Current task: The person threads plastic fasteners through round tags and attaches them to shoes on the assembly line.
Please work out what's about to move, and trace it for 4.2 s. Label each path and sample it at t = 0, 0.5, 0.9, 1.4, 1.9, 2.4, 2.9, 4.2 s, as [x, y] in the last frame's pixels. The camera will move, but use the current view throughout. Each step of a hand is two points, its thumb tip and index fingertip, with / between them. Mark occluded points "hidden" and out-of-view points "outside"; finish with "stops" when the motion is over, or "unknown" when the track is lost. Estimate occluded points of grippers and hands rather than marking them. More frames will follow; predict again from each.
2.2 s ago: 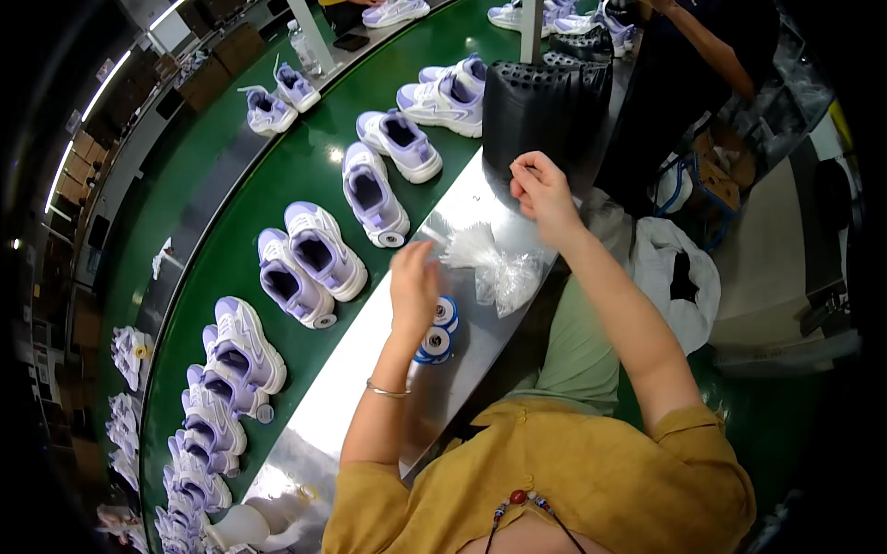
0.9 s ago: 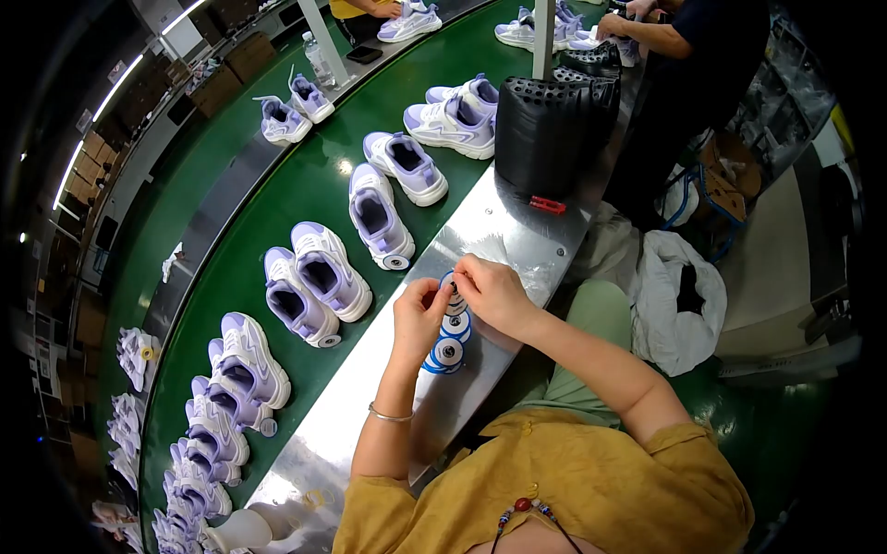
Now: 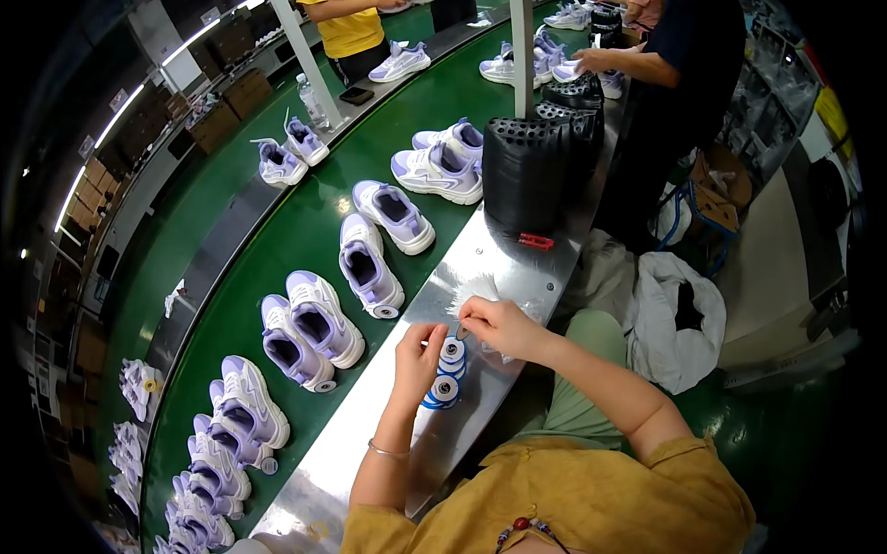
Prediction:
round blue and white tag: [456, 334] [478, 305] [514, 253] [488, 218] [466, 190] [462, 198] [457, 207] [448, 210]
clear plastic fastener: [455, 325] [473, 293] [515, 243] [503, 222] [462, 193] [446, 199] [451, 182] [444, 190]
left hand: [447, 331]/[444, 326] [470, 290]/[469, 299] [466, 190]/[455, 173] [457, 206]/[442, 187] [443, 207]/[444, 206] [435, 202]/[437, 204] [451, 188]/[455, 190] [444, 197]/[439, 181]
right hand: [467, 322]/[465, 319] [481, 300]/[485, 302] [516, 246]/[518, 248] [504, 225]/[507, 227] [469, 192]/[468, 192] [457, 195]/[455, 196] [453, 179]/[450, 178] [447, 192]/[449, 192]

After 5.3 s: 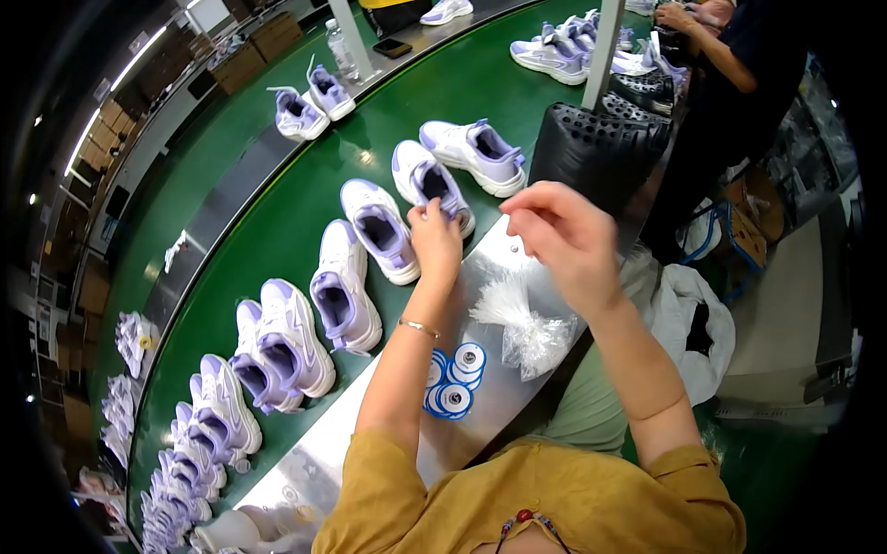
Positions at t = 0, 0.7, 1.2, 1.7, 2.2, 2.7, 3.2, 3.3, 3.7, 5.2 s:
clear plastic fastener: hidden hidden hidden hidden hidden hidden hidden hidden [542, 228] [563, 244]
left hand: [456, 220]/[436, 199] [480, 330]/[466, 306] [497, 355]/[489, 332] [511, 401]/[525, 377] unknown

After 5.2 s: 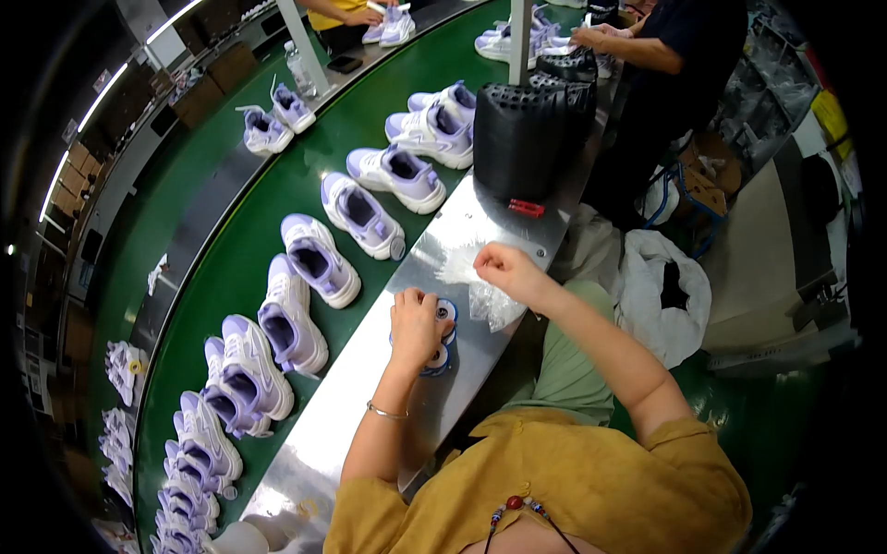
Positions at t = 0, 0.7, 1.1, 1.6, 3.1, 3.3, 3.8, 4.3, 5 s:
round blue and white tag: [443, 312] [446, 269] [447, 256] [457, 251] hidden hidden [443, 159] stops
clear plastic fastener: [475, 267] [463, 251] [456, 247] [458, 239] [488, 183] [464, 160] [435, 160] [432, 149] [436, 148]
left hand: [446, 326]/[435, 307] [440, 258]/[443, 260] [442, 250]/[445, 251] [449, 242]/[457, 240] [427, 157]/[428, 146] [419, 163]/[418, 160] [426, 162]/[430, 163] [419, 150]/[420, 154] [430, 148]/[432, 152]
right hand: [475, 284]/[475, 283] [468, 253]/[473, 249] [463, 247]/[468, 246] [465, 242]/[470, 241] [491, 183]/[490, 186] [469, 159]/[467, 162] [448, 155]/[446, 155] [452, 146]/[448, 140] [441, 140]/[441, 143]

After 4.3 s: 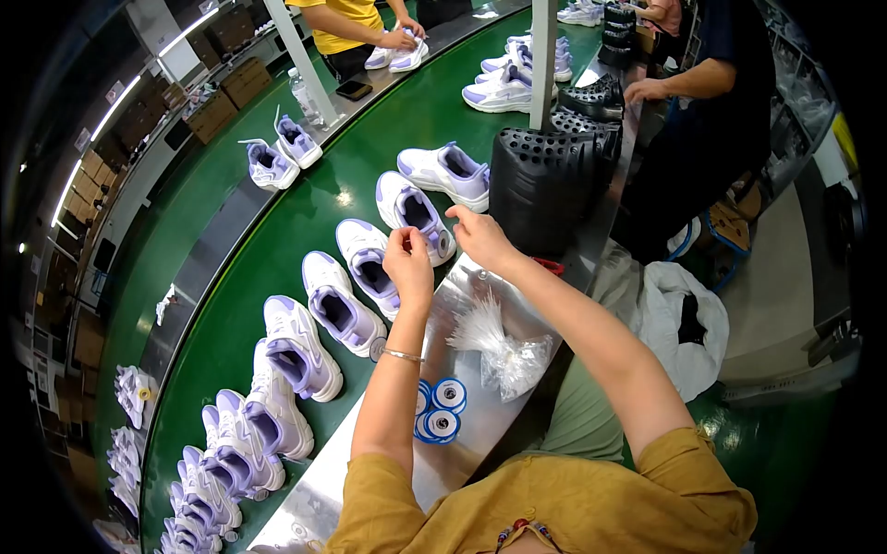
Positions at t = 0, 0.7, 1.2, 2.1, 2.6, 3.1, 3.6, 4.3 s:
white and lavender sneaker: [413, 215] [409, 212] [407, 210] [404, 207] [405, 210] [399, 202] stops
round blue and white tag: [445, 242] [443, 245] [433, 240] [430, 241] stops
left hand: [416, 230]/[418, 233] [429, 227]/[433, 230] [422, 227]/[426, 220] [430, 229]/[426, 211] [431, 241]/[410, 220] [424, 230]/[410, 222] [401, 295]/[384, 274] [477, 320]/[473, 304]
right hand: [455, 225]/[451, 216] [441, 220]/[442, 222] [435, 221]/[437, 222] [429, 229]/[430, 218] [457, 208]/[455, 192] [449, 203]/[443, 194] [491, 266]/[493, 257] [494, 281]/[496, 281]

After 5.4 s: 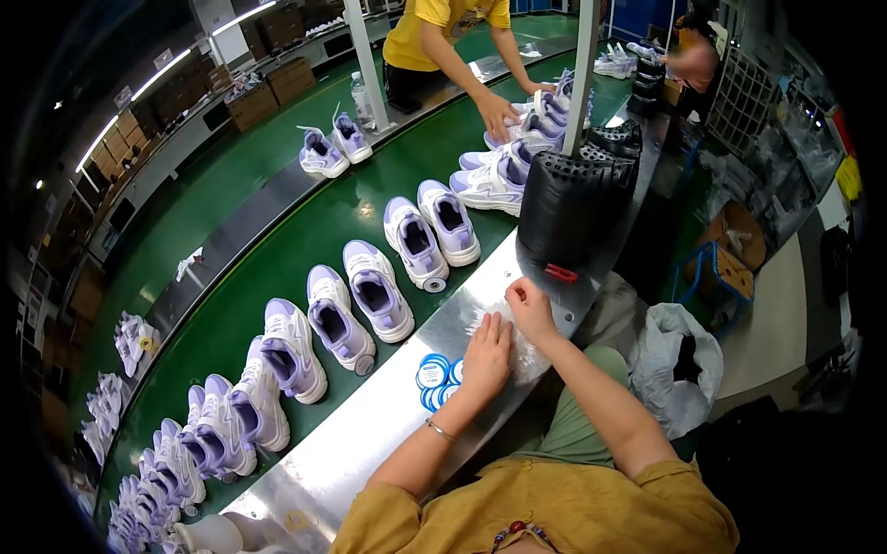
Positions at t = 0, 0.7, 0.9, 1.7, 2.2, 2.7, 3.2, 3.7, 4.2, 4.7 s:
round blue and white tag: hidden hidden hidden [474, 343] [479, 335] [482, 328] [487, 272] [500, 258] [514, 270] [515, 279]
clear plastic fastener: [510, 294] [510, 272] [521, 277] [556, 282] [541, 290] [542, 286] [512, 274] [509, 265] stops
left hand: [509, 345]/[506, 323] [510, 335]/[508, 317] [510, 333]/[508, 313] [415, 340]/[411, 332] [481, 341]/[470, 325] [478, 324]/[468, 320] [480, 272]/[475, 276] [492, 261]/[488, 263] [504, 269]/[500, 265] [508, 271]/[507, 267]
right hand: [507, 294]/[507, 296] [511, 254]/[510, 258] [523, 258]/[521, 263] [561, 283]/[558, 284] [542, 292]/[544, 291] [542, 288]/[542, 287] [525, 278]/[519, 273] [513, 266]/[516, 265] [520, 268]/[522, 267] [523, 269]/[524, 265]

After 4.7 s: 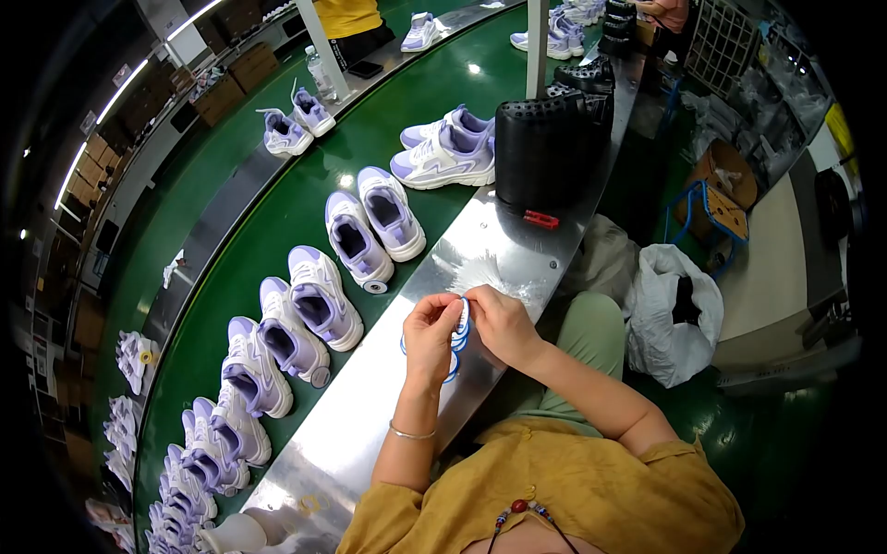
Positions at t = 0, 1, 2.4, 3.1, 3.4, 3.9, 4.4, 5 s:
white and lavender sneaker: [442, 165] [440, 162] [404, 173] [410, 180] [408, 182] [402, 180] [405, 182] [404, 187]
round blue and white tag: [462, 317] [527, 265] [541, 268] [478, 197] [454, 172] [436, 185] [440, 192] hidden
clear plastic fastener: [463, 296] [532, 256] [545, 259] [461, 181] [447, 180] [431, 184] stops
left hand: [456, 304]/[457, 298] [491, 170]/[480, 161] [464, 174]/[442, 145] [436, 187]/[430, 188] [430, 187]/[432, 190] [427, 187]/[426, 190] [416, 176]/[418, 177] [437, 186]/[438, 189]
right hand: [473, 302]/[473, 299] [531, 261]/[532, 267] [545, 264]/[545, 269] [467, 183]/[469, 185] [458, 176]/[457, 178] [437, 187]/[439, 186] [455, 185]/[454, 186] [439, 178]/[439, 176]

